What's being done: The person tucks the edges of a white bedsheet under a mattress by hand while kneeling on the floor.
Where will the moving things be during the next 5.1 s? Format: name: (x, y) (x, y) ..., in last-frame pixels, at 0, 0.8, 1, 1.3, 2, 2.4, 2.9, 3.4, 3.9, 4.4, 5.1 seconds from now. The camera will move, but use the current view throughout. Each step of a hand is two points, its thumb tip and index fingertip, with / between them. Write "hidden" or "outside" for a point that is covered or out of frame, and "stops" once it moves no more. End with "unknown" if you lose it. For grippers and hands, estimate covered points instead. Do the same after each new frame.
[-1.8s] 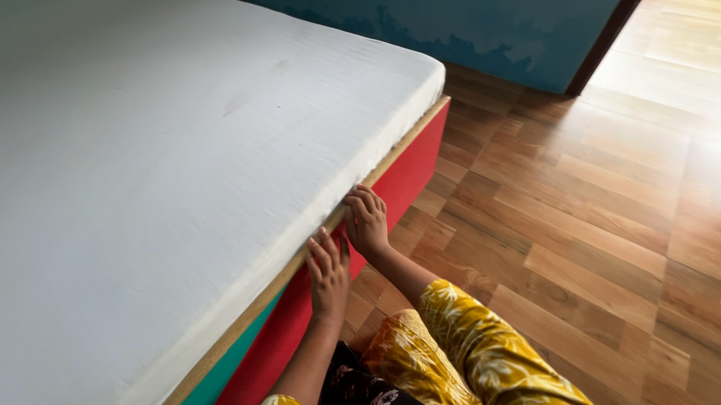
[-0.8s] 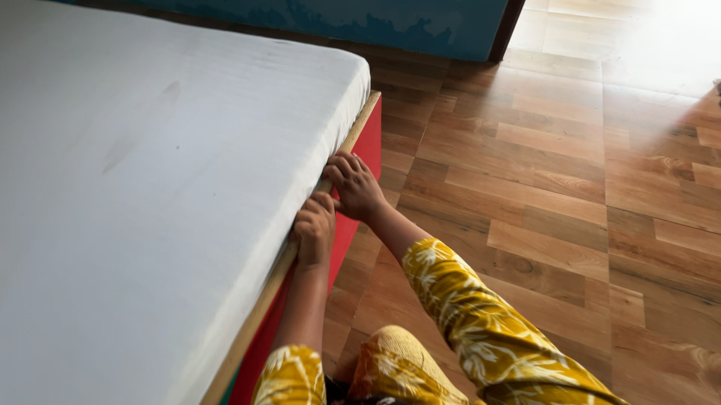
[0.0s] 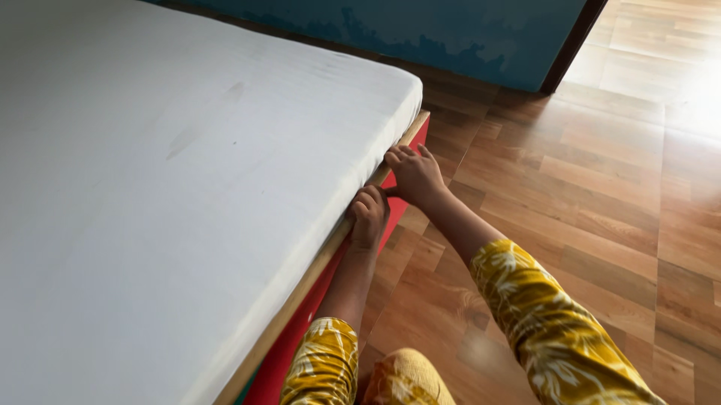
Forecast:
white bedsheet: (169, 169) (98, 270) (89, 289) (114, 258) outside outside outside outside outside outside outside
left hand: (373, 187)/(360, 187) (343, 292)/(330, 260) (323, 308)/(304, 288) (317, 294)/(303, 281) (278, 375)/(256, 352) outside outside outside outside outside outside
right hand: (382, 194)/(389, 154) (354, 234)/(347, 209) (314, 292)/(306, 276) (307, 274)/(314, 269) (295, 298)/(284, 299) outside outside outside outside outside outside

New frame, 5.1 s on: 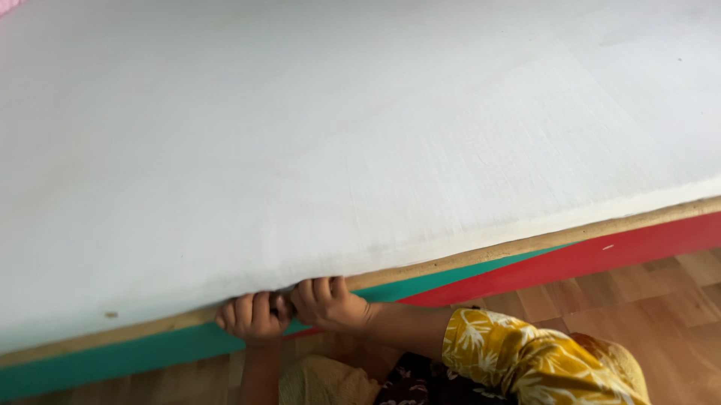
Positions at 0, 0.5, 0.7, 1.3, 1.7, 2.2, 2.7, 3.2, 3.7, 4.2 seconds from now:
white bedsheet: (332, 141) (357, 153) (363, 160) (432, 109) (495, 81) (559, 67) (581, 58) (579, 78) (559, 86) (599, 72)
left hand: (278, 290)/(267, 288) (280, 292)/(264, 295) (381, 298)/(325, 288) (532, 243)/(522, 247) (539, 240)/(521, 238) (549, 276)/(540, 237) (666, 224)/(663, 211) (653, 222)/(652, 211) (655, 257)/(690, 223) outside
right hand: (296, 292)/(312, 278) (309, 299)/(303, 281) (384, 307)/(372, 277) (554, 227)/(564, 226) (558, 227)/(564, 227) (556, 239)/(563, 233) (664, 207)/(671, 206) (650, 206)/(661, 206) (713, 219)/outside outside

